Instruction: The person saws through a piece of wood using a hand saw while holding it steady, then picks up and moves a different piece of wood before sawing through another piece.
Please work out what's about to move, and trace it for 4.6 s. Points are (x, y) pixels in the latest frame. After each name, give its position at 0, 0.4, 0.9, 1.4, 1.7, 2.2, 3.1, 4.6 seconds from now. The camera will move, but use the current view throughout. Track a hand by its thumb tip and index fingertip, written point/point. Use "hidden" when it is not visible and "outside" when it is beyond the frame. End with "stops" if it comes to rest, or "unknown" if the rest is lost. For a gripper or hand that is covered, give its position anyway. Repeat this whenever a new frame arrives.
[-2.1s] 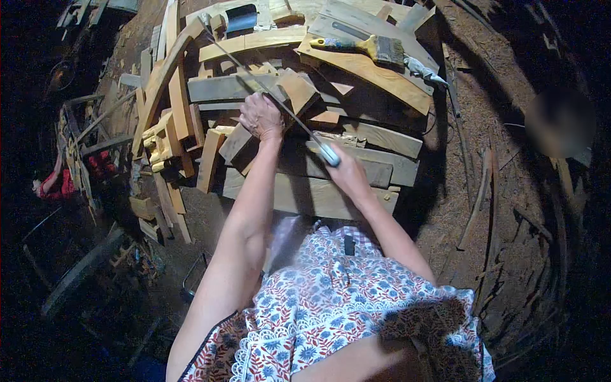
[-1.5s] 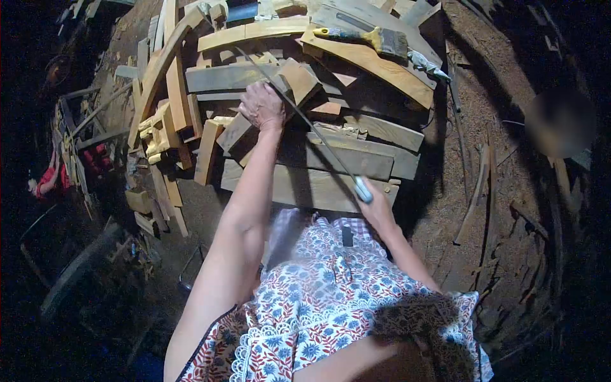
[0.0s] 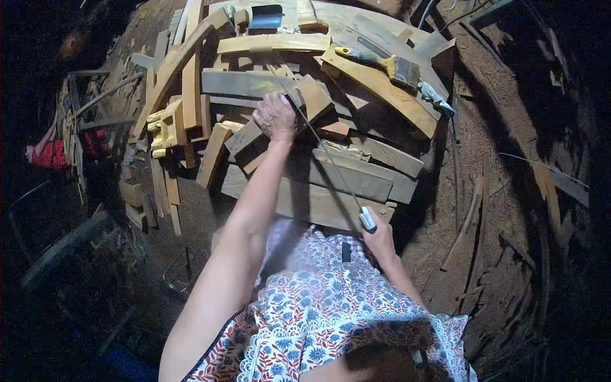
hand saw with pale blue and black handle: (324, 148) (318, 138) (324, 149) (325, 151) (299, 107) (315, 131) (308, 122) (396, 157)
left hand: (281, 99)/(276, 99) (281, 97)/(276, 97) (282, 97)/(276, 97) (281, 100)/(275, 99) (279, 96)/(274, 95) (279, 96)/(275, 96) (281, 96)/(275, 96) (269, 123)/(252, 107)
right hand: (361, 222)/(366, 204) (359, 216)/(362, 199) (361, 225)/(366, 207) (367, 231)/(372, 213) (342, 180)/(345, 163) (358, 208)/(364, 191) (352, 197)/(356, 179) (398, 248)/(406, 238)

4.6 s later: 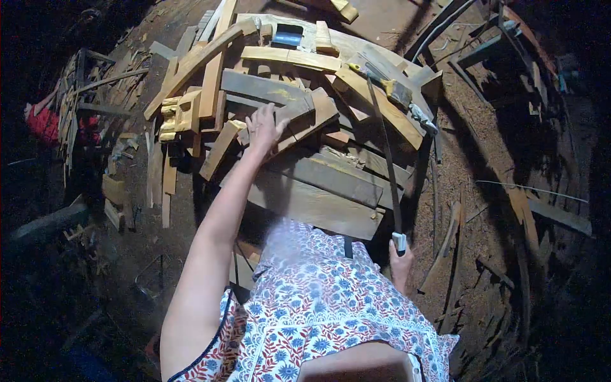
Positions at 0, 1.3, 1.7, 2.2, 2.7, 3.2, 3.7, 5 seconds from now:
hand saw with pale blue and black handle: (390, 162) (341, 135) (330, 125) (328, 131) (334, 131) (336, 137) (320, 116) (330, 137)
thick brown wooden block: (283, 119) (292, 122) stops
left hand: (285, 121)/(272, 105) (299, 109)/(292, 106) (297, 107)/(291, 108) stops
right hand: (391, 243)/(398, 235) (378, 206)/(382, 190) (373, 194)/(374, 176) (369, 195)/(373, 176) (376, 194)/(379, 174) (377, 199)/(381, 181) (362, 180)/(362, 160) (376, 204)/(375, 182)

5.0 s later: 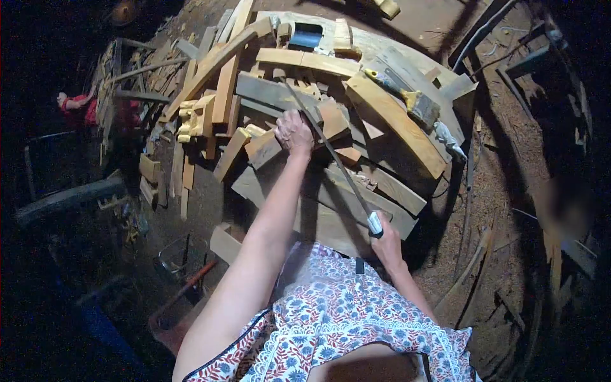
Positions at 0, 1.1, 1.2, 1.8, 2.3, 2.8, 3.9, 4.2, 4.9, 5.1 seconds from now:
hand saw with pale blue and black handle: (334, 155) (335, 159) (326, 143) (319, 131) (332, 152) (317, 129) (324, 140) (326, 145) (342, 167) (340, 165)
right hand: (374, 235)/(378, 211) (373, 235)/(377, 216) (364, 219)/(365, 199) (358, 204)/(360, 182) (372, 233)/(376, 209) (358, 200)/(357, 182) (361, 220)/(367, 197) (359, 224)/(369, 198) (381, 248)/(387, 225) (379, 243)/(385, 221)

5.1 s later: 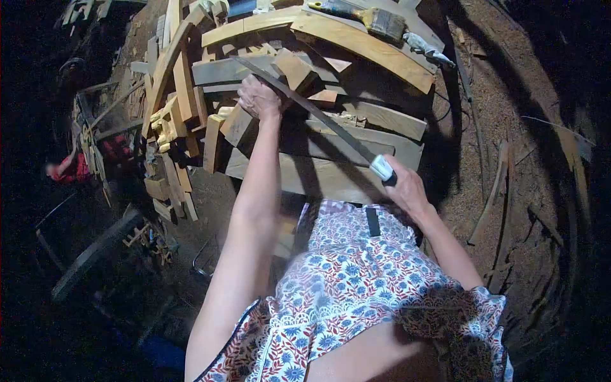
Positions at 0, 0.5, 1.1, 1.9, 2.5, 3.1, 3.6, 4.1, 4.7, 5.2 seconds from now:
hand saw with pale blue and black handle: (313, 111) (307, 107) (311, 112) (302, 103) (302, 102) (309, 108) (267, 75) (269, 73) (308, 83) (285, 95)
left hand: (264, 77)/(257, 80) (262, 77)/(255, 79) (264, 77)/(254, 79) (252, 70)/(253, 76) (254, 69)/(253, 76) (259, 71)/(254, 77) (256, 70)/(257, 77) (257, 70)/(258, 76) (264, 73)/(260, 78) (260, 81)/(259, 81)
right hand: (384, 181)/(384, 155) (378, 184)/(376, 158) (378, 183)/(374, 156) (372, 174)/(371, 152) (381, 174)/(376, 146) (382, 178)/(379, 154) (329, 138)/(327, 110) (324, 129)/(326, 111) (344, 158)/(347, 133) (345, 170)/(342, 142)

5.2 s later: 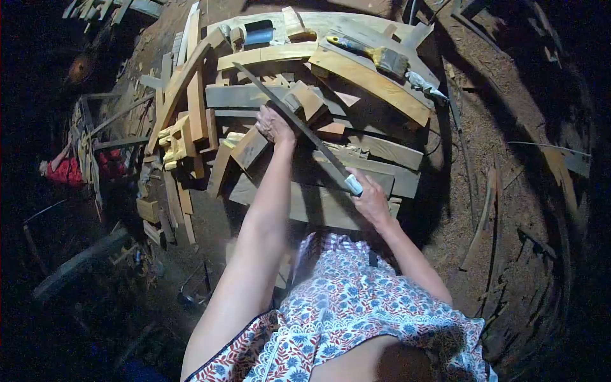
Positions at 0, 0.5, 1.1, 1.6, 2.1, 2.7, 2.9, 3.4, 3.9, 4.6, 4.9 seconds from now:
hand saw with pale blue and black handle: (301, 124) (304, 123) (315, 132) (292, 110) (292, 111) (295, 110) (295, 110) (296, 111) (294, 111) (295, 111) (301, 116)
left hand: (275, 109)/(273, 109) (274, 109)/(273, 110) (277, 101)/(274, 106) (278, 105)/(275, 105) (279, 107)/(277, 107) (278, 107)/(276, 107) (279, 108)/(277, 107) (287, 104)/(282, 108) (280, 105)/(277, 107) stops
right hand: (352, 195)/(351, 170) (361, 189)/(355, 162) (365, 199)/(363, 175) (343, 172)/(339, 151) (350, 177)/(344, 151) (352, 175)/(345, 150) (350, 176)/(345, 149) (354, 176)/(348, 153) (349, 177)/(343, 152) (349, 177)/(347, 149) (352, 183)/(349, 163)

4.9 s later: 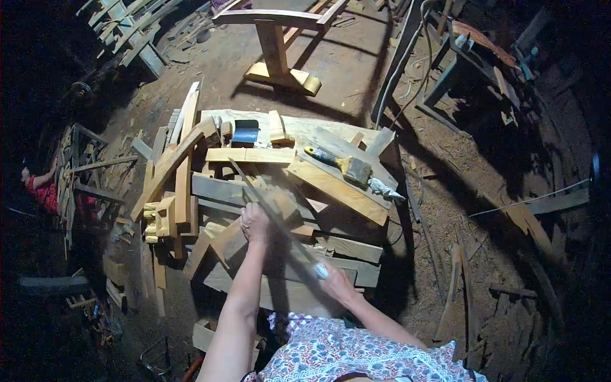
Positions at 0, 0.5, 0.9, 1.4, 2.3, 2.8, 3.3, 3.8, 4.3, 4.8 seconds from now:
hand saw with pale blue and black handle: (278, 220) (281, 224) (285, 230) (285, 230) (286, 230) (284, 226) (273, 214) (301, 244) (292, 234) (284, 228)
right hand: (320, 278)/(317, 261) (322, 280)/(320, 262) (330, 290)/(327, 271) (328, 286)/(326, 268) (335, 287)/(330, 267) (328, 283)/(326, 265) (316, 264)/(311, 244) (346, 300)/(343, 281) (336, 287)/(333, 269) (335, 285)/(330, 266)

